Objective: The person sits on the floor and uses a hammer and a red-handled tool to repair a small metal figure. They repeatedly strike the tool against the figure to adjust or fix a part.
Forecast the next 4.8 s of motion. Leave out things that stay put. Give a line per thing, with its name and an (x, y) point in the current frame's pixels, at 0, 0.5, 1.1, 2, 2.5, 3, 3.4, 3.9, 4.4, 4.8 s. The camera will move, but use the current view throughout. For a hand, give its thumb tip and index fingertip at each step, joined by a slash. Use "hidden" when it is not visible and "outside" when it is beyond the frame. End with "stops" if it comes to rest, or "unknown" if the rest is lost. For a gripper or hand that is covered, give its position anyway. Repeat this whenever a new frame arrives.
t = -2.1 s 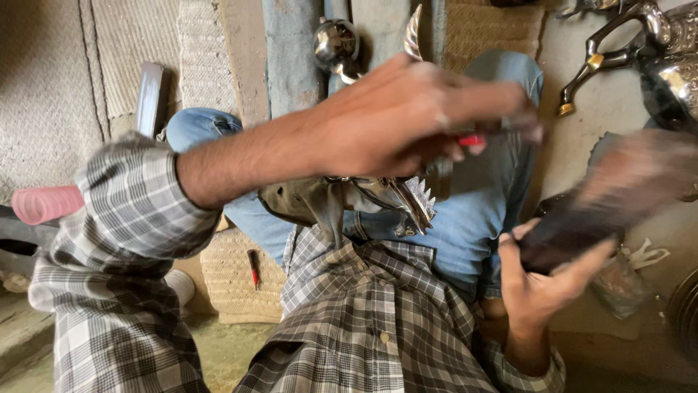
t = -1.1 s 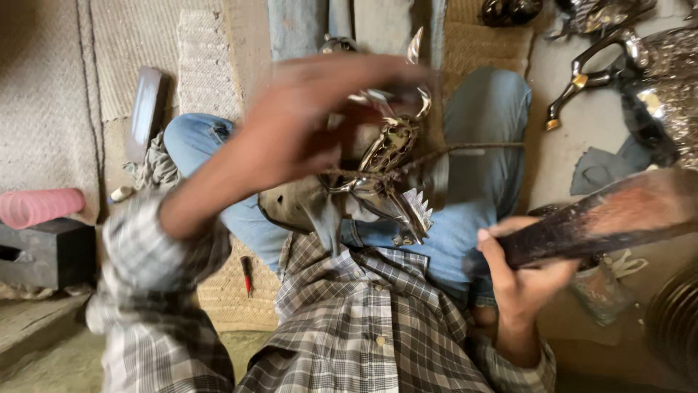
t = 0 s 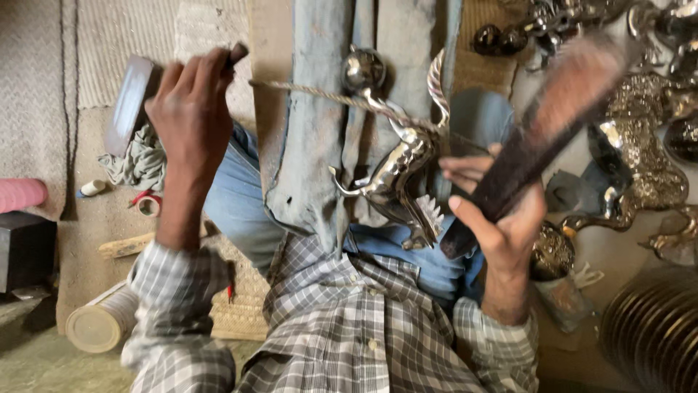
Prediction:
dark wooden mallet: (537, 142) (570, 239) (576, 258) (534, 197) (582, 262) (574, 226) (566, 222) (521, 225) (510, 225) (583, 209)
red-handled metal chisel: (231, 59) (433, 138) (480, 180) (478, 178) (474, 166) (479, 179) (475, 184) (475, 196) (467, 208) (457, 151)
left hand: (242, 58)/(237, 37) (426, 157)/(447, 117) (444, 169)/(504, 164) (446, 174)/(496, 159) (454, 172)/(501, 151) (446, 184)/(499, 168) (441, 179)/(475, 169) (442, 201)/(443, 192) (437, 195)/(449, 194) (441, 169)/(469, 124)
right hand: (460, 197)/(496, 147) (472, 234)/(516, 211) (500, 253)/(574, 243) (505, 238)/(549, 213) (541, 245)/(651, 252) (504, 239)/(575, 214) (490, 244)/(548, 220) (483, 251)/(541, 232) (481, 251)/(538, 229) (520, 236)/(602, 218)

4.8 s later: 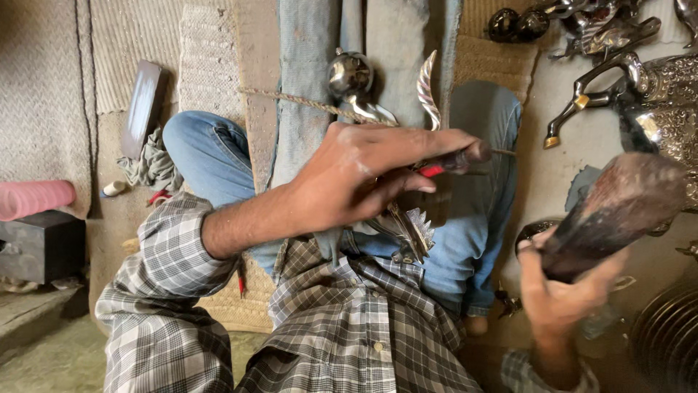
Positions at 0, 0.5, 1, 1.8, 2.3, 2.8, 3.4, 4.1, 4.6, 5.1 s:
dark wooden mallet: (605, 216) (658, 159) (595, 104) (557, 231) (606, 337) (587, 322) (570, 206) (549, 137) (493, 125) (474, 132)
red-handled metal chisel: (449, 163) (445, 164) (404, 165) (485, 214) (476, 236) (474, 237) (469, 195) (408, 161) (384, 172) (375, 165)
left hand: (434, 180)/(461, 134) (429, 177)/(455, 138) (405, 181)/(400, 146) (438, 198)/(470, 204) (440, 223)/(508, 247) (436, 228)/(494, 244) (417, 180)/(489, 173) (407, 175)/(408, 133) (399, 183)/(380, 154) (392, 170)/(362, 145)
right hand: (534, 243)/(627, 227) (585, 229)/(615, 182) (644, 231)/(639, 169) (486, 257)/(553, 235) (520, 283)/(544, 286) (520, 269)/(560, 274) (558, 245)/(609, 214) (594, 205)/(596, 142) (611, 193)/(552, 94) (619, 156)/(522, 101)

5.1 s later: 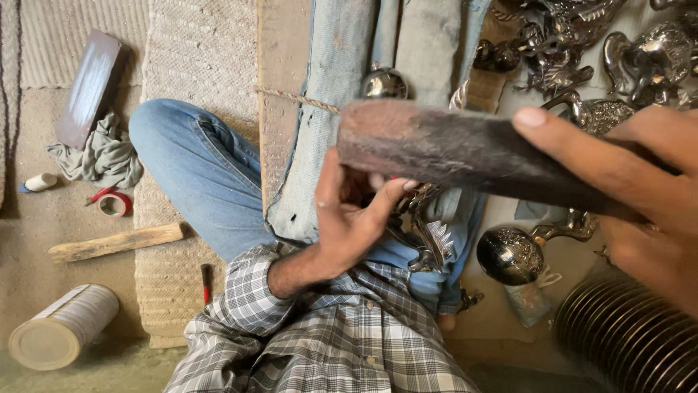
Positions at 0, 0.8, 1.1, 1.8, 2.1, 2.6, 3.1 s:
dark wooden mallet: (485, 155) (530, 129) (566, 149) (574, 212) (576, 234) (557, 190) (527, 130)
red-handled metal chisel: (393, 178) (425, 163) (444, 171) (478, 227) (474, 212) (447, 183) (418, 157)
left hand: (408, 184)/(381, 158) (423, 189)/(422, 146) (438, 189)/(451, 151) (443, 220)/(501, 219) (438, 201)/(485, 197) (431, 191)/(460, 160) (416, 188)/(417, 132)
right hand: (601, 186)/(538, 136) (612, 193)/(586, 109) (602, 208)/(612, 140) (594, 276)/(601, 287) (586, 261)/(607, 253) (608, 231)/(624, 226) (596, 174)/(585, 116)

